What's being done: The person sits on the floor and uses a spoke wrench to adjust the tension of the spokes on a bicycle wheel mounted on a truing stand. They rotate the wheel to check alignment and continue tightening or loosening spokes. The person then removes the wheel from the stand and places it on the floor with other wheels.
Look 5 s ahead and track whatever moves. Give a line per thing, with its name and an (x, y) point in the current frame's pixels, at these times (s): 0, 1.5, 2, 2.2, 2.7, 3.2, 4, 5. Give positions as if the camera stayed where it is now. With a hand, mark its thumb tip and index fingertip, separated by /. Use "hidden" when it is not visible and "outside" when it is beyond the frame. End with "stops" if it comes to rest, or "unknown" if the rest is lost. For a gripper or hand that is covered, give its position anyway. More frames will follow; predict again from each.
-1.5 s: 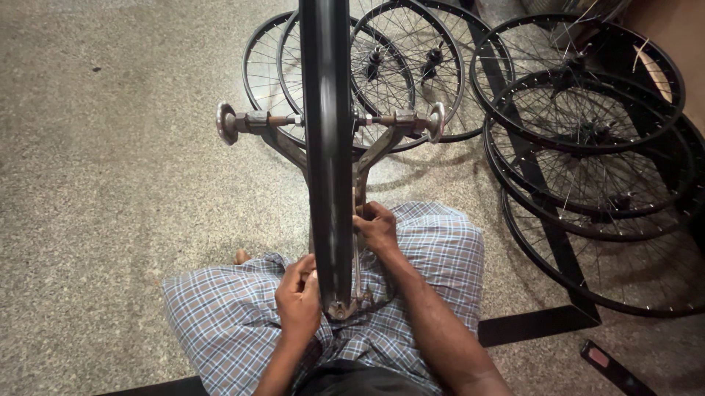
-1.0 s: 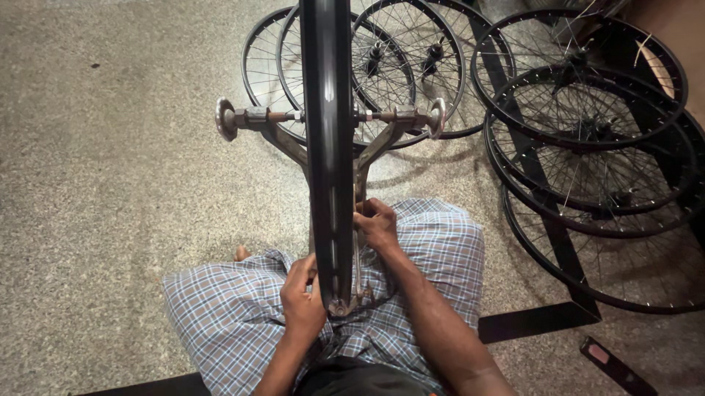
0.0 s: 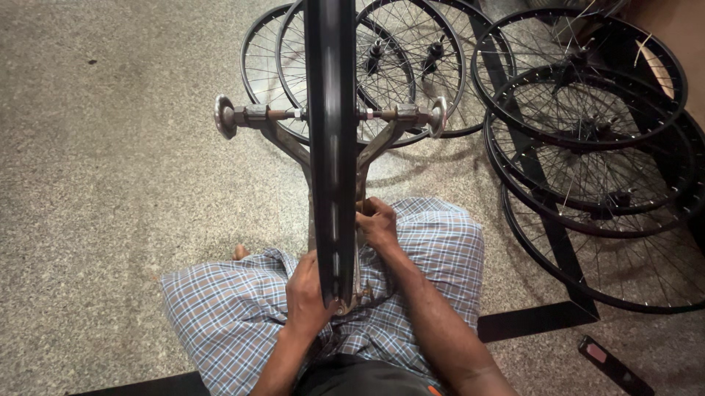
black spoked bicycle wheel: (333, 114) (328, 118) (321, 116) (321, 118) (307, 121) (310, 125) (299, 117) (298, 120)
small metal spoke wrench: hidden hidden hidden hidden (342, 216) (341, 251) (336, 244) (341, 219)
left hand: (341, 275)/(333, 254) (340, 303)/(324, 284) (338, 300)/(332, 293) (337, 288)/(335, 280) (317, 237)/(320, 230) (331, 253)/(327, 243) (342, 245)/(338, 244) (330, 221)/(326, 209)
right hand: (350, 211)/(356, 211) (349, 215)/(357, 214) (346, 216)/(356, 216) (346, 217)/(355, 213) (345, 223)/(343, 209) (333, 256)/(339, 249) (345, 254)/(343, 242) (344, 224)/(342, 208)

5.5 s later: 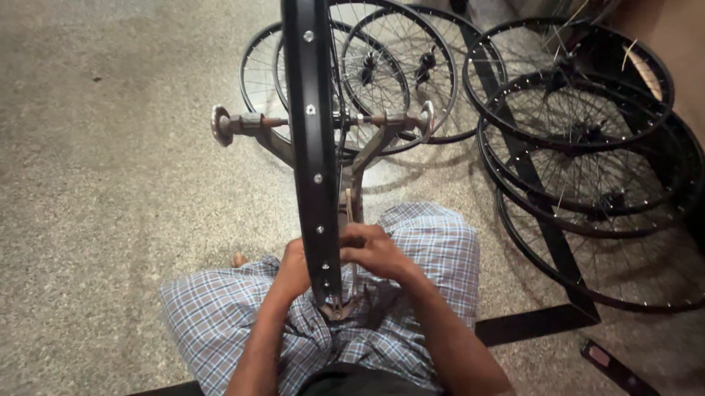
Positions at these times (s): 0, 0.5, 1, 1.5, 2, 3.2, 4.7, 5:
black spoked bicycle wheel: (315, 121) (322, 113) (333, 119) (332, 122) (332, 122) (317, 122) (330, 138) (334, 142)
small metal spoke wrench: (344, 246) (351, 234) hidden hidden hidden (380, 205) (422, 234) (479, 199)
left hand: (333, 252)/(333, 250) (335, 246)/(337, 252) (350, 252)/(350, 251) (335, 268)/(342, 262) (346, 234)/(329, 221) (302, 215)/(303, 213) (334, 293)/(320, 267) (365, 293)/(347, 288)
right hand: (340, 253)/(338, 245) (351, 243)/(347, 235) (347, 229)/(344, 226) (345, 251)/(343, 243) (349, 243)/(348, 238) (381, 202)/(382, 193) (426, 239)/(422, 233) (460, 201)/(451, 187)

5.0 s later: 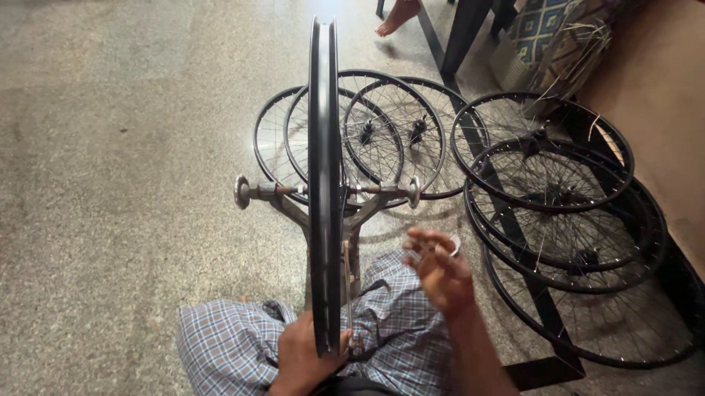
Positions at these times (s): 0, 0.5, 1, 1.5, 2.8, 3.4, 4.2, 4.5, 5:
black spoked bicycle wheel: (325, 189) (334, 194) (334, 183) (302, 201) (315, 197) (321, 194) (325, 190) (337, 199) (337, 20)
small metal spoke wrench: (452, 245) (404, 159) (409, 150) (403, 172) hidden (404, 177) (385, 263) (372, 288) (401, 292)
left hand: (349, 333)/(331, 327) (323, 325)/(332, 313) (322, 269)/(335, 273) (333, 263)/(324, 251) (320, 218)/(317, 221) (314, 211)/(325, 208) (321, 209)/(323, 194) (318, 211)/(327, 200) (323, 25)/(329, 34)
right hand: (435, 246)/(427, 234) (390, 167)/(392, 179) (394, 161)/(393, 171) (386, 181)/(391, 186) (378, 176)/(385, 189) (379, 176)/(385, 177) (373, 262)/(380, 238) (357, 293)/(357, 287) (391, 290)/(392, 285)

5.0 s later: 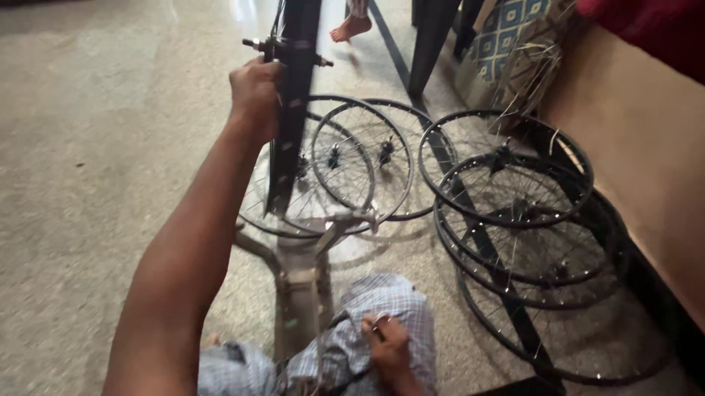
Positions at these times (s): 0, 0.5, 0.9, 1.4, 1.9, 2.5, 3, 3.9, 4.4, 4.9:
black spoked bicycle wheel: (291, 55) (322, 133) (299, 143) (309, 142) stops
black spoked bicycle wheel: (506, 167) (506, 167) (506, 167) (506, 167) (506, 167) (506, 167) (523, 236) (504, 232) (513, 226) (555, 204)
black spoked bicycle wheel: (523, 217) (523, 217) (523, 217) (523, 217) (523, 217) (523, 217) (523, 217) (523, 217) (597, 317) (652, 288)
black spoked bicycle wheel: (531, 236) (531, 236) (531, 236) (531, 236) (531, 236) (531, 236) (531, 236) (531, 236) (531, 236) (554, 314)
black spoked bicycle wheel: (563, 284) (563, 284) (563, 284) (563, 284) (569, 290) (610, 367) (677, 384) stops
small metal spoke wrench: (378, 327) (373, 376) (371, 359) (454, 339) hidden hidden hidden (579, 381) (582, 371) (585, 364)
left hand: (275, 61)/(284, 69) (332, 133)/(312, 120) (323, 145)/(307, 138) (360, 248)/(361, 254) (451, 376)/(447, 372) (443, 323)/(432, 309) (468, 369)/(461, 362) (462, 317)/(441, 302) (488, 268)/(483, 275) (535, 195)/(542, 201)
right hand: (367, 326)/(368, 320) (360, 365)/(362, 361) (360, 358)/(363, 355) (446, 335)/(437, 325) (561, 372)/(533, 349) outside (576, 331)/(589, 325) (552, 368)/(554, 363) (476, 384)/(480, 387) (525, 334)/(562, 333)

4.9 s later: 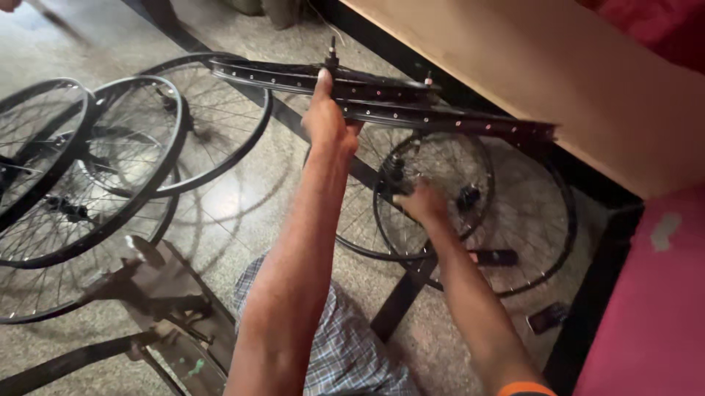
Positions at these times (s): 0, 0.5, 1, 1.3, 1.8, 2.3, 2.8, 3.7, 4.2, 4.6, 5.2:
black spoked bicycle wheel: (327, 79) (320, 64) (292, 70) (275, 91) (247, 100) stops
black spoked bicycle wheel: (435, 119) (404, 101) (357, 127) (343, 146) (295, 169) stops
black spoked bicycle wheel: (399, 176) (416, 186) (446, 245) (489, 261) (543, 227) (470, 226) hidden outside outside outside outside
small metal spoke wrench: (443, 195) (446, 186) (481, 222) (505, 243) (574, 228) (476, 257) (91, 368) (226, 287) (247, 275) (257, 267) (253, 267)
left hand: (323, 75)/(335, 77) (294, 57)/(310, 63) (248, 96)/(264, 93) (251, 152)/(265, 148) (312, 188)/(314, 187) (271, 246)/(312, 238) outside outside/(89, 380) (100, 377)/(81, 337) (117, 361)/(87, 343) (107, 355)/(90, 333)
right hand: (396, 199)/(421, 180) (442, 200)/(443, 194) (487, 247)/(481, 232) (515, 268)/(504, 255) (615, 262)/(568, 230) (487, 156)/(475, 150) outside/(22, 377) (243, 261)/(242, 256) (230, 284)/(229, 278) (237, 275)/(230, 268) (235, 278)/(232, 268)

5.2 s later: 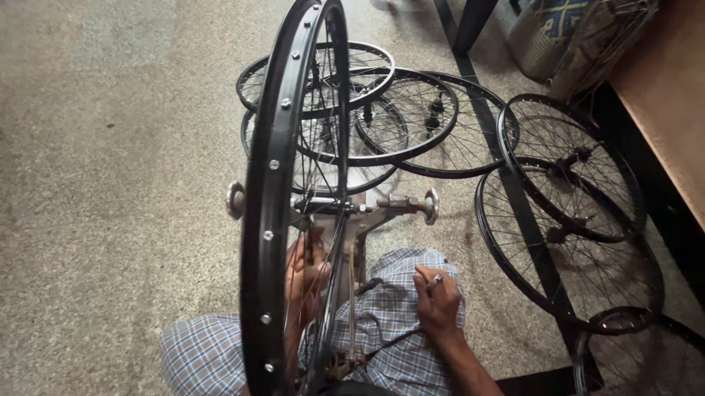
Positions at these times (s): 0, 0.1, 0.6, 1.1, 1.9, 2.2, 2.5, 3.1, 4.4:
black spoked bicycle wheel: (300, 205) (300, 204) (347, 207) (330, 213) (335, 210) (328, 199) (332, 196) (328, 208) (335, 201)
small metal spoke wrench: (436, 280) (433, 279) (432, 281) (347, 306) (344, 312) (346, 332) (372, 316) (457, 267) (471, 201)
metal truing stand: (339, 260) (339, 260) (339, 260) (337, 254) (343, 222) (338, 225) (337, 245) (342, 259) (342, 259)
left hand: (317, 259)/(312, 236) (330, 259)/(317, 242) (327, 262)/(330, 237) (319, 261)/(325, 242) (325, 249)/(336, 242) (341, 250)/(333, 254) (346, 248)/(339, 217) (339, 250)/(340, 242) (330, 256)/(333, 246)
right hand: (418, 277)/(420, 268) (416, 275)/(418, 268) (413, 275)/(415, 270) (343, 319)/(342, 314) (344, 336)/(340, 326) (339, 349)/(347, 346) (330, 375)/(328, 366) (424, 262)/(427, 253) (450, 205)/(451, 188)

